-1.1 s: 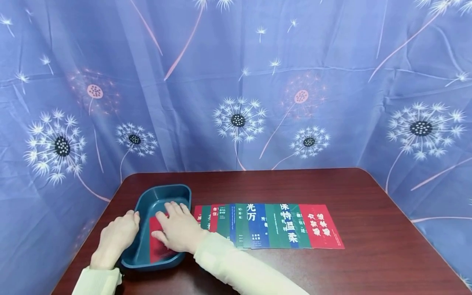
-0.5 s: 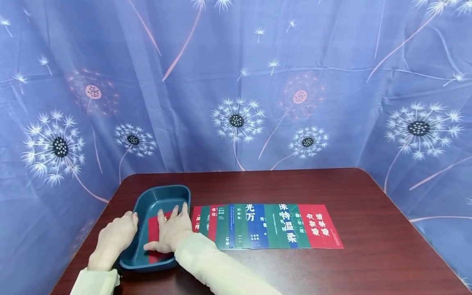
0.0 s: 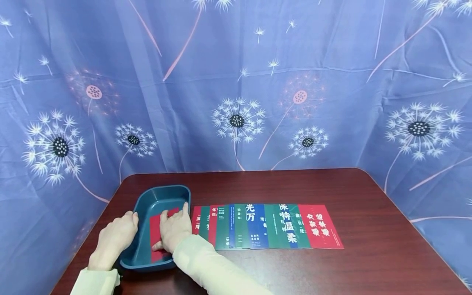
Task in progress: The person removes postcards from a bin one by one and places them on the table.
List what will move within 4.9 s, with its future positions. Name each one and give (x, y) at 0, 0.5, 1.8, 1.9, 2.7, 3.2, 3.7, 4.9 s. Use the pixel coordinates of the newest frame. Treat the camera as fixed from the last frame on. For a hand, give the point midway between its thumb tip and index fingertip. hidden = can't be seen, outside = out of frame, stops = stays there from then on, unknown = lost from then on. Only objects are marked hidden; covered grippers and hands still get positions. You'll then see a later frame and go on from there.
red postcard with white Chinese text: (165, 235) (163, 232) (184, 205) (199, 204) (291, 209) (327, 219) (331, 224) (338, 226)
right hand: (161, 231) (162, 223) (192, 198) (206, 195) (297, 197) (334, 209) (338, 213) (340, 217)

